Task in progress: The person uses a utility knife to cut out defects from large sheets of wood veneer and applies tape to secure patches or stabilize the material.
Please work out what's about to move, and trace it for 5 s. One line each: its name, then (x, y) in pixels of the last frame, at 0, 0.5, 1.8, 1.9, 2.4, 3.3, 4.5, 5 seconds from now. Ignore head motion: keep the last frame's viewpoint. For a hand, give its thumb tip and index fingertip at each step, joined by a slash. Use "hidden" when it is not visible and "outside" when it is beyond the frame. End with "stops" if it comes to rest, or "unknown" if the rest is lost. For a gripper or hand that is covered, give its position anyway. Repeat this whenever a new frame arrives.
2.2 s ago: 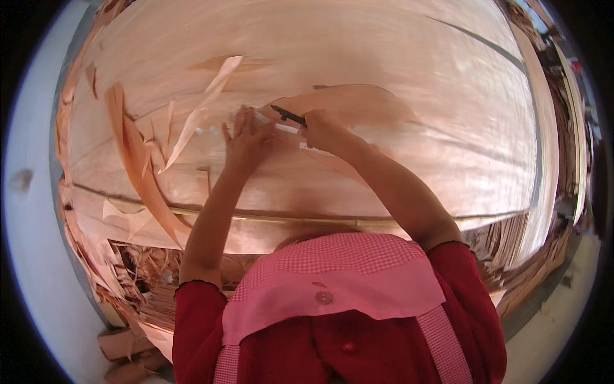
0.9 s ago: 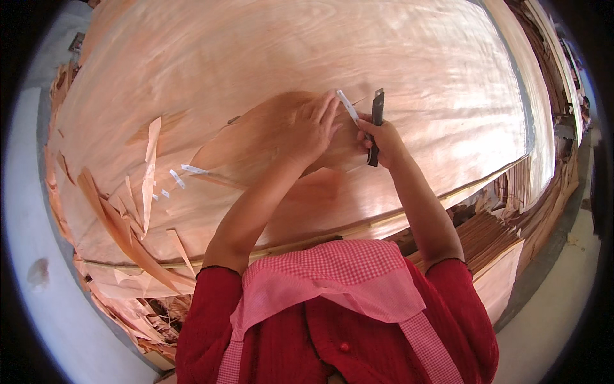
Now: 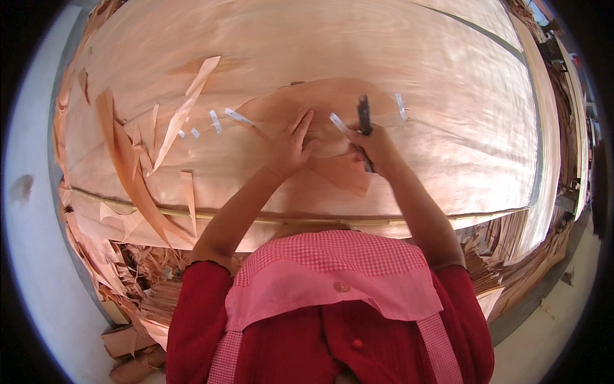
black utility knife: (366, 127) (378, 113) (338, 102) (407, 65) (320, 83) (306, 93) (306, 49) (312, 98)
long wide veneer strip: (129, 173) (129, 173) (223, 100) (244, 82) (255, 72) (241, 80) (215, 59) (239, 83)
narrow tapered veneer strip: (190, 199) (190, 199) (248, 147) (282, 137) (288, 132) (302, 120) stops
short white tape strip: (340, 124) hidden (333, 120) (421, 163) stops
left hand: (317, 138)/(317, 114) (318, 150)/(322, 126) (216, 105)/(218, 102) (244, 83)/(250, 81) (284, 95)/(283, 96) (260, 96)/(250, 81) (273, 109)/(259, 87) (275, 107)/(263, 90)
right hand: (351, 133)/(351, 135) (375, 125)/(377, 130) (324, 127)/(322, 114) (388, 80)/(389, 64) (311, 82)/(313, 82) (315, 98)/(309, 86) (309, 50)/(304, 41) (316, 100)/(307, 91)

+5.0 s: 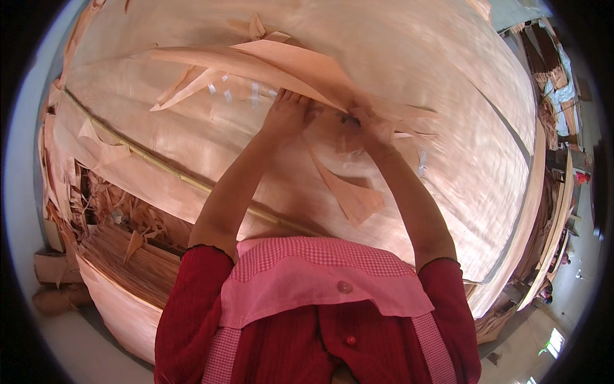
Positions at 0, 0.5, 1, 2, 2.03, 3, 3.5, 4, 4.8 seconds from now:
black utility knife: (351, 119) (344, 121) (330, 100) (352, 95) (339, 93) (393, 159) (406, 188) (413, 207) (401, 134)
long wide veneer strip: (293, 69) (294, 75) (298, 76) (288, 77) (287, 77) (281, 78) (284, 118) (278, 106) (278, 106)
oval veneer patch: hidden hidden hidden hidden hidden (354, 101) (329, 91) (342, 99) (347, 101)
short white tape strip: (415, 217) (415, 217) (415, 217) (415, 217) (415, 217) (415, 217) (415, 217) (407, 210) (390, 132)
left hand: (316, 111)/(313, 89) (315, 98)/(316, 84) (315, 96)/(312, 76) (336, 104)/(306, 68) (336, 103)/(304, 67) (341, 115)/(350, 107) (361, 114)/(361, 101) (363, 123)/(372, 110) (374, 129)/(385, 114)
right hand: (353, 123)/(350, 110) (348, 119)/(349, 105) (339, 105)/(336, 91) (369, 97)/(354, 86) (357, 93)/(341, 84) (389, 160)/(387, 153) (355, 185)/(354, 172) (406, 214)/(412, 211) (389, 125)/(387, 131)

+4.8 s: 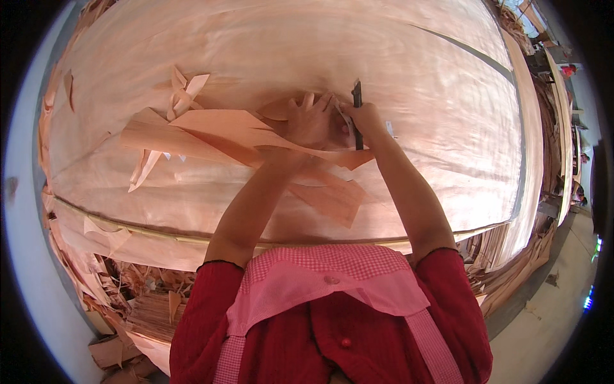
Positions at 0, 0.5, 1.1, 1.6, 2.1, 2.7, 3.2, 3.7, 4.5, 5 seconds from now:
black utility knife: (358, 113) (369, 129) (338, 153) (303, 110) (303, 110) (286, 121) (288, 122) (327, 108) (334, 124) (322, 97)
long wide veneer strip: (230, 134) (206, 140) (153, 193) stops
short white tape strip: (343, 117) (343, 111) (314, 144) (283, 93) (282, 95) (261, 110) (272, 124) (316, 123) hidden hidden
left hand: (328, 121)/(333, 101) (302, 144)/(301, 113) (234, 173)/(228, 152) (264, 140)/(255, 111) (269, 139)/(262, 110) (269, 138)/(261, 112) (267, 137)/(263, 111) (270, 139)/(268, 113) (316, 147)/(311, 116) (283, 103)/(274, 84)
right hand: (341, 110)/(342, 116) (352, 124)/(351, 127) (320, 149)/(322, 153) (287, 97)/(285, 104) (286, 100)/(285, 103) (267, 112)/(269, 119) (270, 115)/(271, 121) (316, 125)/(318, 124) (318, 114)/(321, 120) (307, 101)/(311, 101)

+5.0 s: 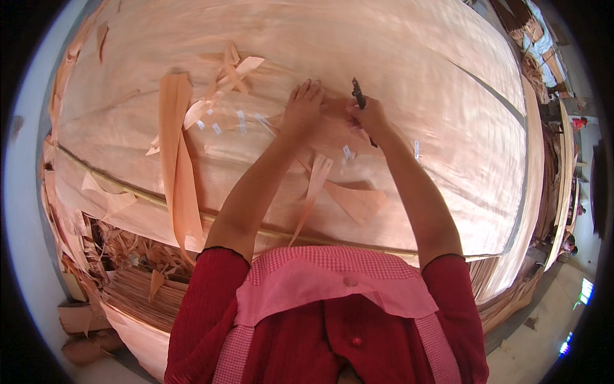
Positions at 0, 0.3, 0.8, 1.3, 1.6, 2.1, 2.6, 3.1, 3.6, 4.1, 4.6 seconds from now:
black utility knife: (363, 108) (343, 86) (366, 114) (369, 110) (372, 110) (246, 200) (120, 206) (106, 191) (96, 112) (86, 176) (73, 178)
long wide veneer strip: (178, 163) (178, 163) (178, 163) (178, 163) (171, 156) (119, 296) (100, 285) (70, 263) (52, 233) (41, 171) (41, 135)
bamboo stick: (267, 231) (267, 231) (267, 231) (267, 231) (267, 231) (267, 231) (267, 231) (267, 231) (155, 74) (132, 88) (132, 88)
left hand: (326, 104)/(323, 84) (323, 108)/(324, 91) (274, 122)/(276, 106) (263, 145)/(259, 120) (188, 175)/(163, 161) (137, 298)/(130, 294) (119, 294)/(118, 293) (84, 269)/(83, 268) (60, 240)/(60, 238) (45, 182)/(45, 180) (43, 136)/(48, 134)
right hand: (349, 107)/(351, 109) (338, 97)/(345, 97) (357, 121)/(364, 118) (353, 117)/(365, 126) (362, 123)/(370, 121) (243, 211)/(241, 204) (123, 202)/(115, 199) (105, 191)/(103, 185) (95, 116)/(100, 113) (86, 178)/(85, 168) (71, 174)/(75, 168)

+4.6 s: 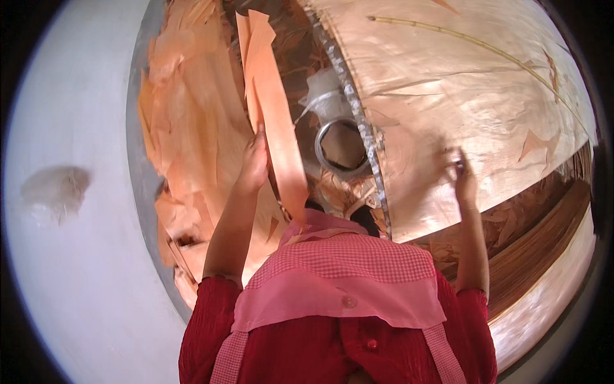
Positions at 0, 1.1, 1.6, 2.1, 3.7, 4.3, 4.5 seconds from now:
black utility knife: (459, 168) (347, 148) (332, 140) (317, 274) (322, 69) (355, 39) (353, 39)
long white tape strip: hidden hidden hidden (312, 172) (316, 59) (332, 45) (332, 45)
left hand: (262, 131)/(279, 128) (229, 110)/(230, 103) (321, 111)/(327, 113) (316, 114)/(320, 116) (319, 42)/(322, 39) (335, 28)/(347, 27) (336, 33)/(347, 29)
right hand: (460, 161)/(455, 151) (336, 145)/(348, 135) (325, 128)/(336, 128) (314, 256)/(325, 255) (313, 64)/(313, 66) (346, 33)/(342, 36) (347, 37)/(351, 44)

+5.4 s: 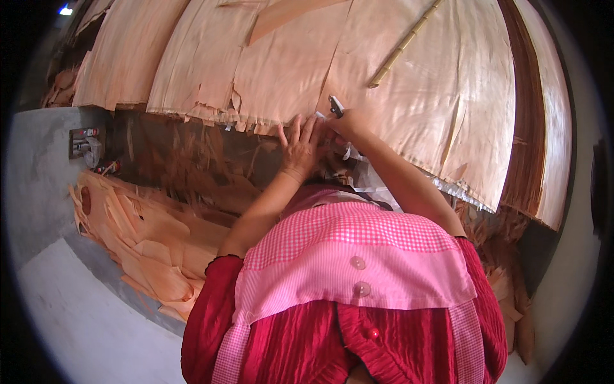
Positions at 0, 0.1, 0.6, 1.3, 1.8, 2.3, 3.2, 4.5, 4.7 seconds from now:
black utility knife: (337, 108) (336, 108) (368, 74) (358, 69) (468, 158) (450, 132) (449, 164) (443, 165) (479, 213)
long white tape strip: (343, 149) (343, 149) (354, 136) (351, 139) (444, 184) (434, 174) (435, 200) (439, 208) (454, 226)
left hand: (324, 144)/(319, 120) (326, 144)/(320, 118) (320, 125)/(321, 105) (334, 73)/(340, 59) (437, 139)/(445, 122) (431, 141)/(442, 129) (429, 162)/(434, 141) (421, 178)/(433, 158) (448, 157)/(454, 133)
right hand: (325, 121)/(328, 126) (325, 122)/(330, 125) (357, 71)/(355, 77) (359, 82)/(360, 88) (459, 157)/(454, 161) (443, 137)/(439, 144) (442, 169)/(440, 171) (445, 177)/(444, 176) (473, 211)/(469, 213)

